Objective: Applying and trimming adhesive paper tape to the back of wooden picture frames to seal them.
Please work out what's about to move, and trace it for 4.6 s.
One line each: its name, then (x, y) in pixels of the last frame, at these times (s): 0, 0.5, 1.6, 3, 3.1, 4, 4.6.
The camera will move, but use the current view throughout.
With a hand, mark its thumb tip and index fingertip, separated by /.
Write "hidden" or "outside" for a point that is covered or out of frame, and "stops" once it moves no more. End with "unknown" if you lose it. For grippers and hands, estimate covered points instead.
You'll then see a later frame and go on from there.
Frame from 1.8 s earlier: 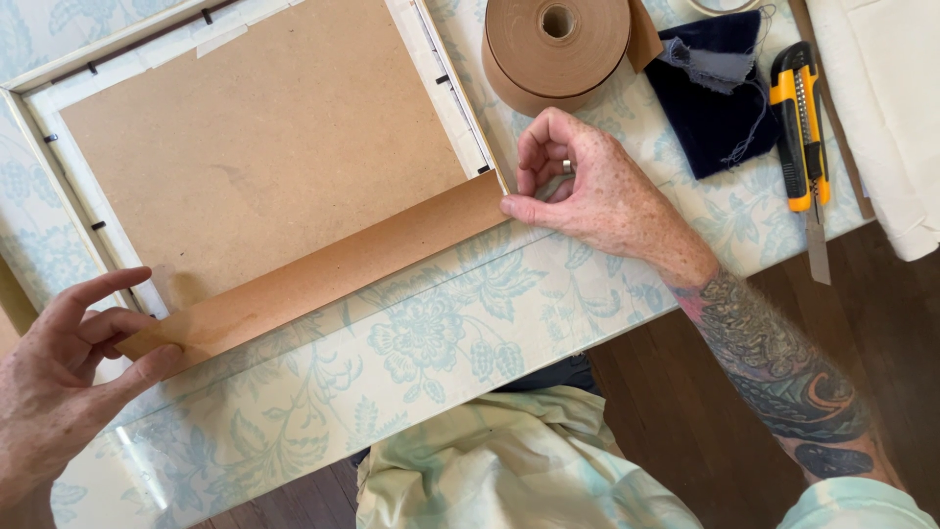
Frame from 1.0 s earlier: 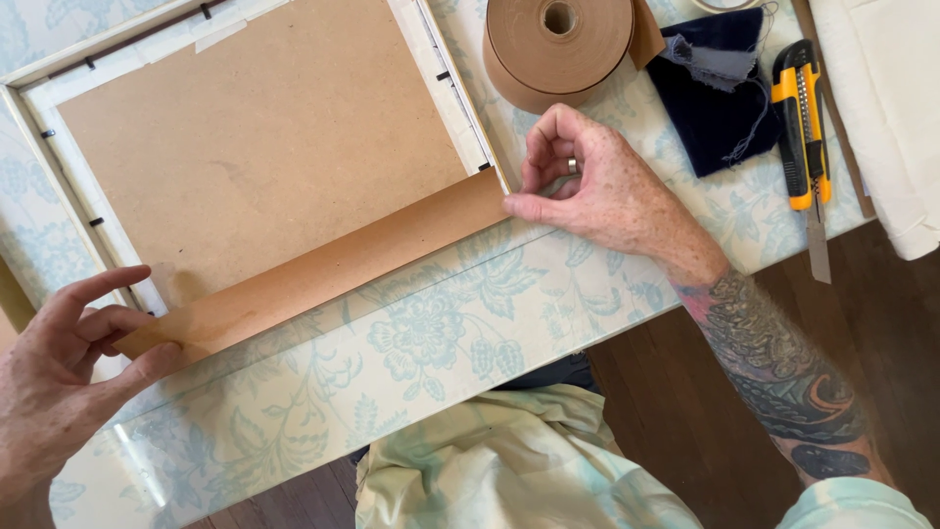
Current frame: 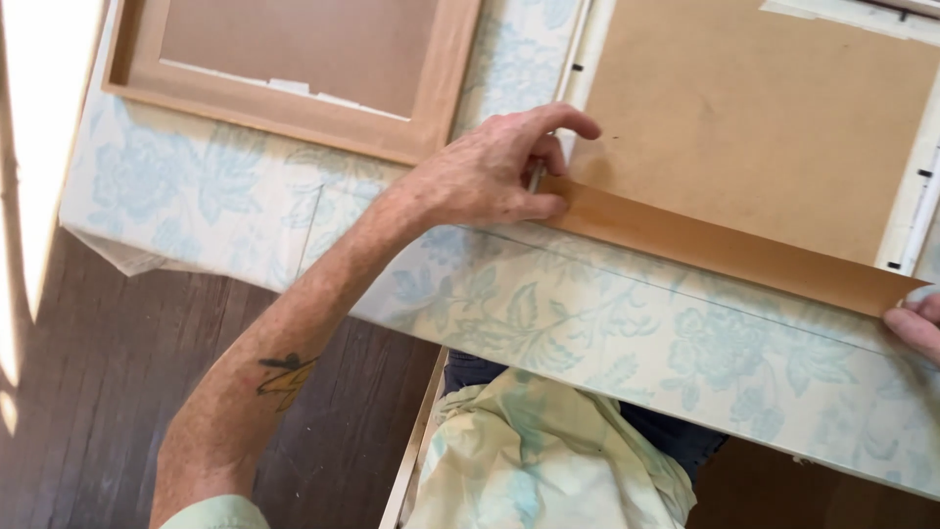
strip of brown paper tape: (727, 251) (734, 250) (700, 249) (677, 249) (669, 247) (677, 244) (677, 244)
left hand: (556, 205)/(592, 144) (550, 202)/(591, 144) (548, 215)/(580, 157) (526, 278)/(533, 210) (530, 278)/(534, 208) outside (894, 486)/outside

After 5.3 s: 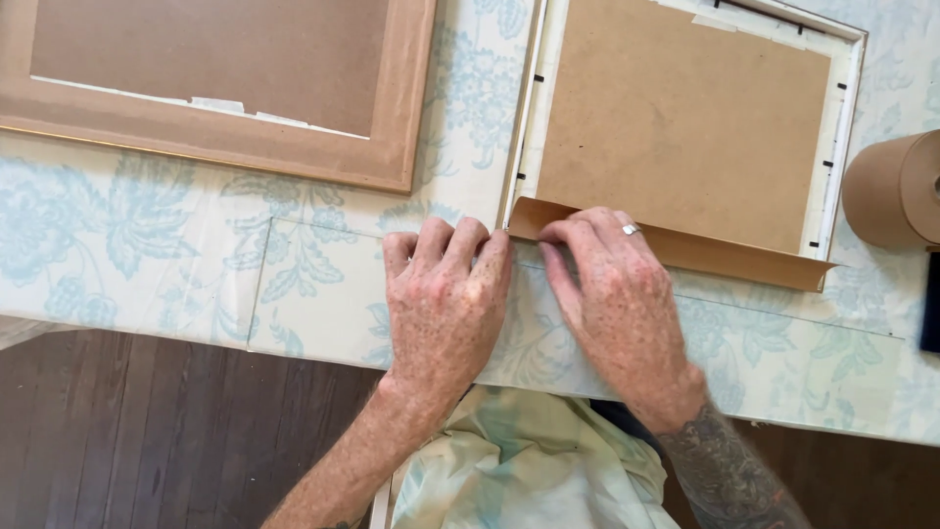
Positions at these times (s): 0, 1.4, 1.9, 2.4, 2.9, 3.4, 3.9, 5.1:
strip of brown paper tape: (673, 250) (618, 248) (596, 258) (617, 258) (681, 263) (657, 263) (592, 266) (660, 264)
left hand: (482, 228)/(493, 259) (512, 246)/(522, 226) (506, 233)/(520, 243) (512, 256)/(515, 234) (520, 238)/(500, 241) (526, 245)/(512, 235) (519, 247)/(507, 239) (508, 239)/(512, 218)
right hand: (543, 251)/(548, 236) (688, 263)/(697, 261) (794, 308)/(801, 286) (752, 287)/(759, 279) (598, 275)/(597, 258) (605, 274)/(598, 254) (764, 315)/(766, 288) (525, 263)/(531, 245)

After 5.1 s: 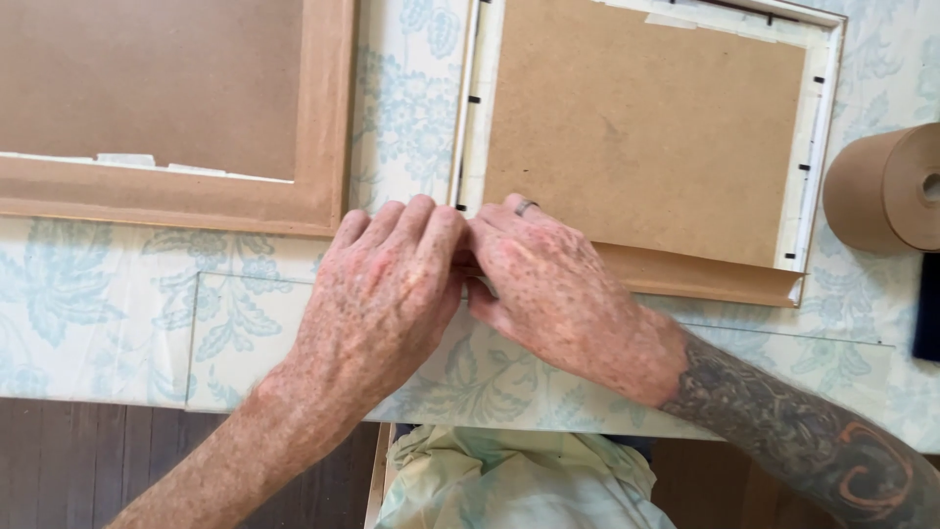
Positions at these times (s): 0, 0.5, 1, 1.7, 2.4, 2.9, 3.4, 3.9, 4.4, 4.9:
strip of brown paper tape: (632, 267) (615, 263) (623, 271) (624, 264) (662, 264) (659, 264) (627, 267) (617, 270) (633, 271) (633, 271)
dark blue cloth: (928, 306) (928, 306) (928, 306) (928, 306) (928, 306) (928, 306) (928, 306) (928, 306) (936, 274) (924, 394)
left hand: (447, 265)/(447, 245) (464, 284)/(454, 249) (467, 265)/(455, 265) (468, 268)/(443, 275) (433, 266)/(441, 271) (441, 261)/(438, 280) (451, 263)/(442, 278) (457, 266)/(442, 276) (459, 306)/(482, 267) outside
right hand: (472, 286)/(475, 268) (638, 296)/(640, 278) (769, 313)/(782, 301) (715, 297)/(722, 291) (531, 282)/(543, 274) (549, 284)/(536, 268) (650, 293)/(660, 287) (767, 309)/(782, 297) (939, 287)/outside outside

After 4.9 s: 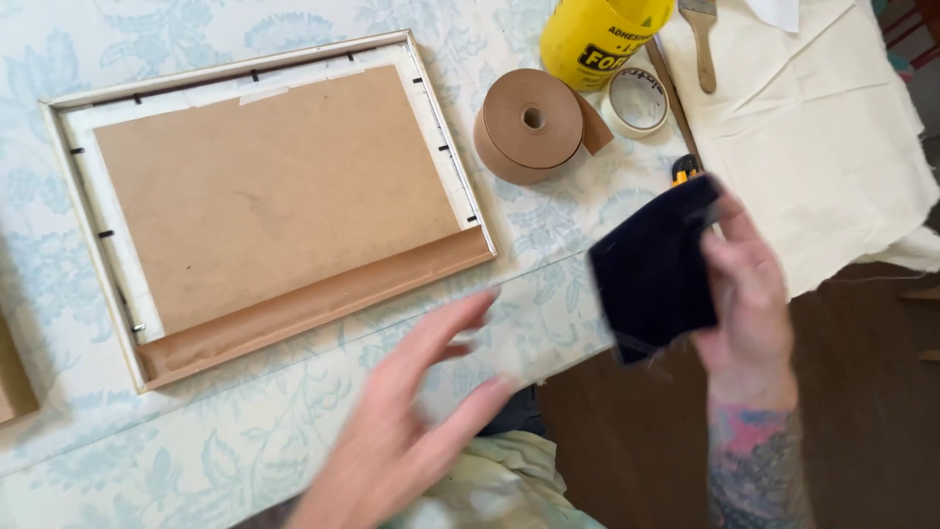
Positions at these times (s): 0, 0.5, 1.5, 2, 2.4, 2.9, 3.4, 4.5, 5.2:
dark blue cloth: (654, 272) (631, 370) (702, 408) (598, 404) (496, 391) (256, 343) (219, 348) (320, 280) (160, 323)
left hand: (505, 387)/(495, 292) (636, 395)/(629, 299) (696, 416)/(716, 398) (533, 446)/(524, 410) (357, 452)/(351, 424) (102, 430)/(83, 393) (144, 425)/(101, 383) (332, 396)/(254, 363) (356, 405)/(255, 363)
right hand: (706, 240)/(703, 189) (675, 361)/(676, 345) outside/(717, 512) (564, 428)/(568, 402) (465, 416)/(443, 389) (201, 397)/(182, 370) (184, 390)/(157, 380) (317, 311)/(276, 326) (107, 392)/(94, 398)

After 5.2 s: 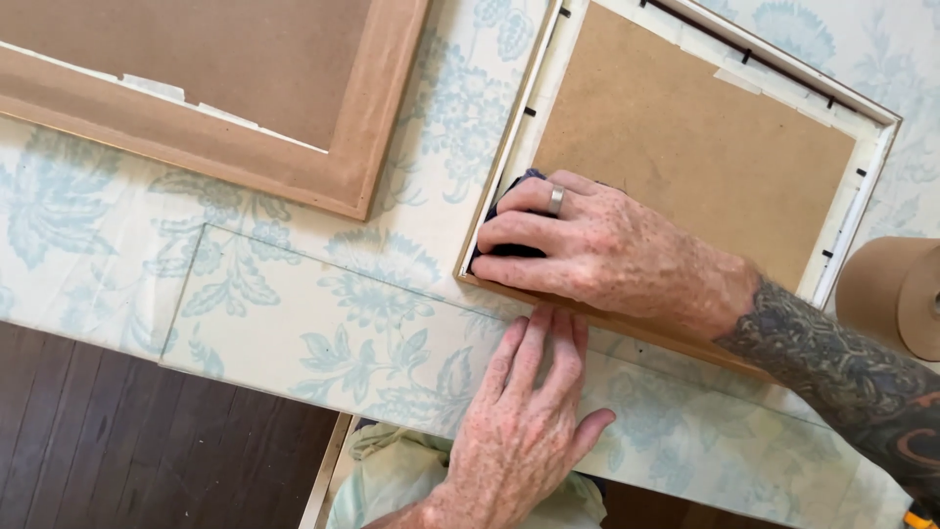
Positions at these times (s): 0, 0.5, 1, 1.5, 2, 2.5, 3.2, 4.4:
dark blue cloth: (514, 213) (511, 239) (587, 291) (793, 334) (909, 296) outside outside (579, 306)
left hand: (611, 417)/(575, 320) (603, 416)/(575, 322) (604, 406)/(579, 322) (593, 407)/(572, 319) (607, 412)/(590, 336) (687, 320)/(695, 298) (793, 309)/(768, 287) outside
right hand: (499, 271)/(480, 265) (494, 261)/(472, 258) (621, 309)/(586, 301) (841, 388)/(775, 369) (927, 324)/(879, 304) outside outside (565, 327)/(536, 306)

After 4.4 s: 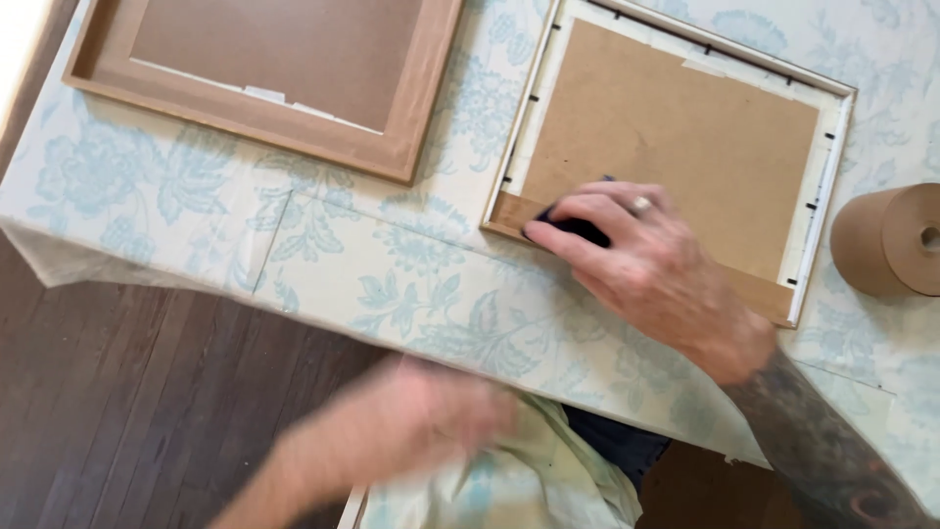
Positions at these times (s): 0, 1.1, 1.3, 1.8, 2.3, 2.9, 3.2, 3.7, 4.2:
dark blue cloth: (576, 226) (542, 240) (740, 285) (722, 246) (602, 190) (540, 157) (661, 226) (811, 267) (843, 302)
left hand: (499, 438)/(537, 428) (537, 135)/(533, 66) (537, 137)/(533, 68) (540, 138)/(542, 59) (535, 147)/(537, 65) (528, 126)/(531, 53) (524, 138)/(532, 63) (533, 146)/(560, 65) (555, 138)/(561, 58)
right hand: (568, 253)/(538, 222) (551, 261)/(535, 257) (748, 334)/(713, 315) (732, 281)/(702, 270) (599, 250)/(567, 246) (501, 217)/(478, 213) (664, 274)/(632, 273) (818, 322)/(779, 320) (852, 344)/(813, 313)

